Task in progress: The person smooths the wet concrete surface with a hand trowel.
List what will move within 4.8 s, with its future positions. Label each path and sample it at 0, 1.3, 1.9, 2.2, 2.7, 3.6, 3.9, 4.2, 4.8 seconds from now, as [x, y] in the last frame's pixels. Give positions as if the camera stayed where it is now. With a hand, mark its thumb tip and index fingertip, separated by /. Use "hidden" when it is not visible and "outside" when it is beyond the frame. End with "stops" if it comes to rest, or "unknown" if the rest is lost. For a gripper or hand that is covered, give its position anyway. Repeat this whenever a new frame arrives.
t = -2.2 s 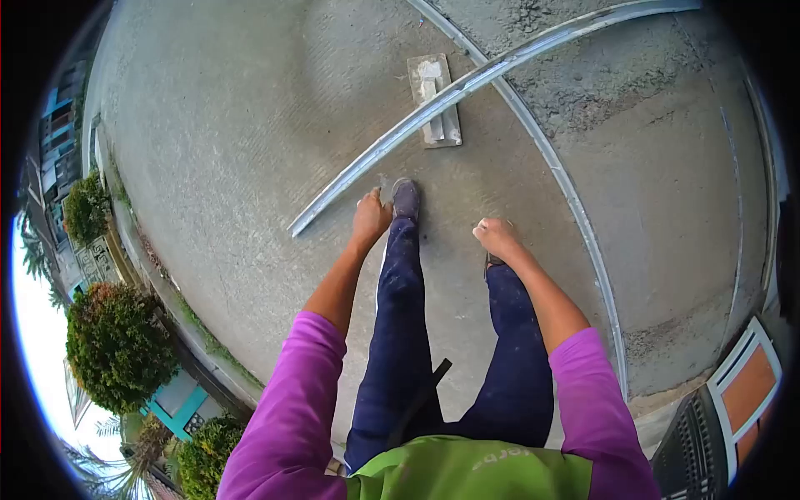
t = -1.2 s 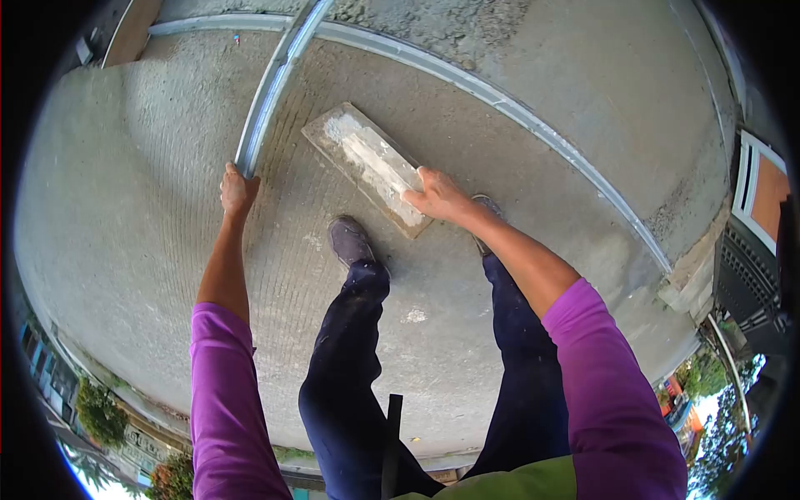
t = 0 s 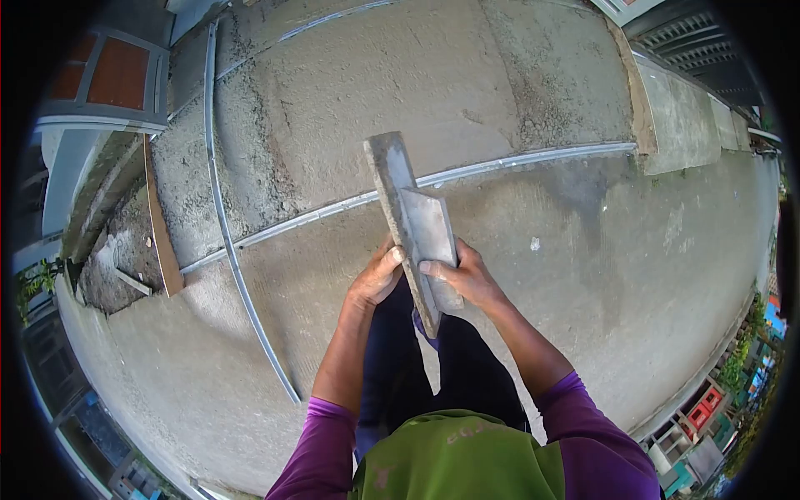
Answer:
rectangular cement-stained hand trowel: [410, 231] [487, 121] [489, 119] [489, 113] [493, 92] [496, 137] [493, 133] [491, 126] [484, 114]
left hand: [396, 253]/[417, 230] [377, 161]/[370, 155] [383, 153]/[372, 151] stops
right hand: [426, 264]/[429, 243] [510, 136]/[511, 124] [493, 128]/[496, 119] [491, 121]/[496, 112] [495, 95]/[503, 90] [509, 142]/[507, 131] [504, 142]/[502, 131] [500, 134]/[500, 124] [493, 117]/[496, 109]

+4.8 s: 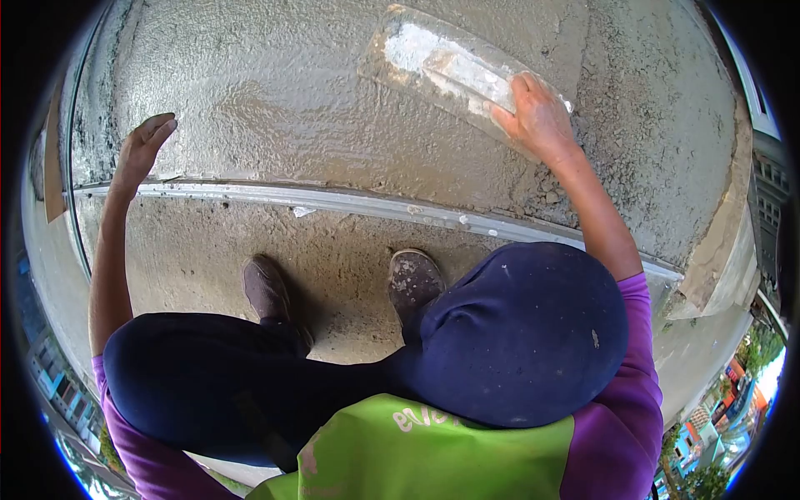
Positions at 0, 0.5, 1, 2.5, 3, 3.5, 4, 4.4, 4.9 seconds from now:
rectangular cement-stained hand trowel: [465, 77] [545, 46] [432, 78] [557, 18] [608, 74] [585, 4] [530, 115] [505, 67] outside
right hand: [497, 107]/[516, 93] [551, 62]/[575, 62] [454, 119]/[477, 101] [558, 30]/[586, 38] [603, 92]/[624, 108] [585, 8]/[604, 23] [543, 156]/[567, 154] [516, 107]/[541, 100] outside/[592, 4]

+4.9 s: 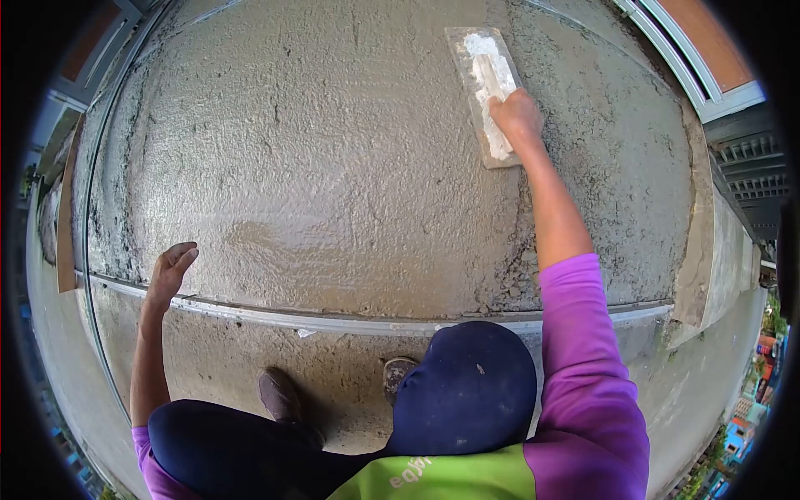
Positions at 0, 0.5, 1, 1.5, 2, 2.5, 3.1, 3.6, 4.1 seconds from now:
rectangular cement-stained hand trowel: [489, 92] [534, 129] [480, 63] [483, 65] [311, 124] [389, 268] [369, 235] [384, 132] [453, 57]
left hand: [194, 251]/[194, 246] [187, 250]/[188, 248] [179, 260]/[178, 255] [167, 269]/[167, 265] [156, 290]/[158, 285] [162, 295]/[160, 287] [168, 293]/[167, 287] [175, 279]/[172, 276] [172, 279]/[173, 276]
right hand: [495, 101]/[517, 100] [534, 145]/[557, 150] [483, 68]/[504, 67] [483, 69]/[503, 76] [312, 133]/[330, 114] [424, 290]/[423, 262] [402, 255]/[405, 230] [410, 140]/[425, 122] [463, 66]/[483, 59]

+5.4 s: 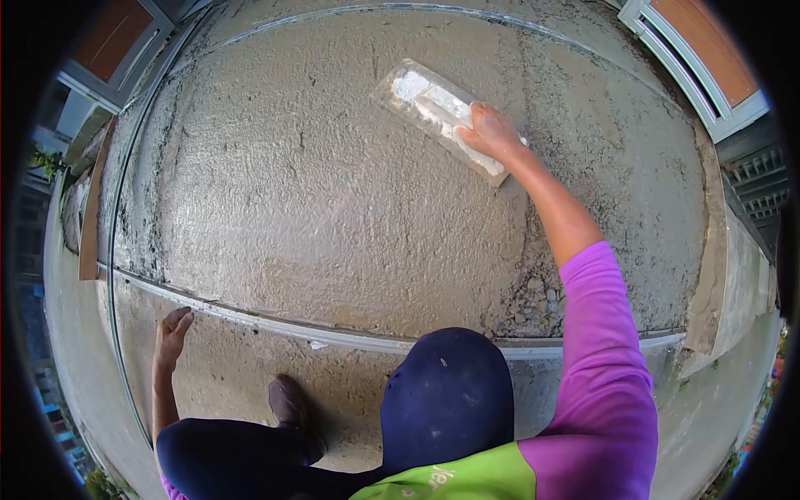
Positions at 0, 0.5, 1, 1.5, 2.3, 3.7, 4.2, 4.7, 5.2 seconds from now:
rectangular cement-stained hand trowel: [448, 119] [527, 83] [477, 61] [360, 81] [475, 103] [255, 167] [290, 120] [239, 155] [303, 187]
left hand: [189, 316]/[190, 310] [177, 343]/[177, 340] [174, 343]/[175, 340] [182, 344]/[184, 343] [186, 320]/[186, 319] [177, 305]/[168, 303] [168, 292]/[162, 298] [164, 288]/[158, 294] [157, 290]/[153, 296]
right hand: [462, 131]/[477, 116] [528, 88]/[545, 92] [476, 63]/[494, 68] [364, 86]/[384, 75] [473, 113]/[501, 119] [264, 171]/[278, 153] [295, 125]/[316, 109] [246, 161]/[260, 143] [301, 209]/[324, 205]

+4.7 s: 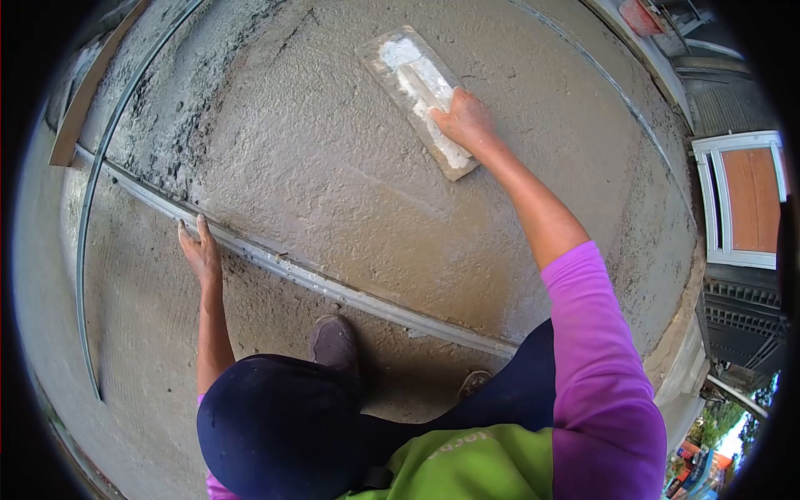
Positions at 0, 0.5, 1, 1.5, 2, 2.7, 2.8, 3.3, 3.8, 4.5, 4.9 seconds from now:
rectangular cement-stained hand trowel: [422, 97] [499, 185] [424, 110] [392, 146] [418, 51] [433, 119] [409, 145] [308, 175] [351, 59] [390, 140] [267, 146]
left hand: [201, 215]/[180, 219] [186, 214]/[170, 220] [172, 226]/[156, 230] [171, 233]/[156, 233] unknown
right hand: [437, 114]/[456, 104] [494, 208]/[511, 214] [428, 126]/[453, 124] [406, 174]/[428, 167] [420, 57]/[447, 52] [447, 145]/[470, 139] [433, 174]/[455, 163] [333, 200]/[345, 179] [357, 67]/[379, 54] [414, 166]/[435, 157] [289, 168]/[300, 146]

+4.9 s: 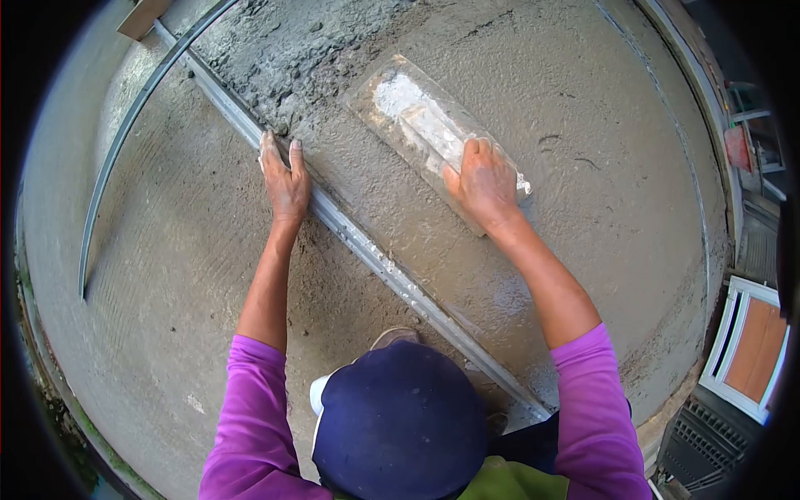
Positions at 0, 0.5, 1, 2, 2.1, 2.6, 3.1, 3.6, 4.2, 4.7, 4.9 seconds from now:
rectangular cement-stained hand trowel: [432, 135] [558, 101] [513, 214] [412, 152] [430, 130] [587, 152] [637, 285] [505, 299] [610, 259] [645, 343] [622, 356]
right hand: [448, 172]/[470, 156] [561, 116]/[583, 123] [524, 254]/[548, 253] [423, 182]/[445, 168] [437, 159]/[460, 147] [588, 167]/[605, 174] [631, 301]/[641, 311] [504, 326]/[522, 314] [606, 276]/[618, 275] [640, 349]/[643, 357] [619, 377]/[624, 381]

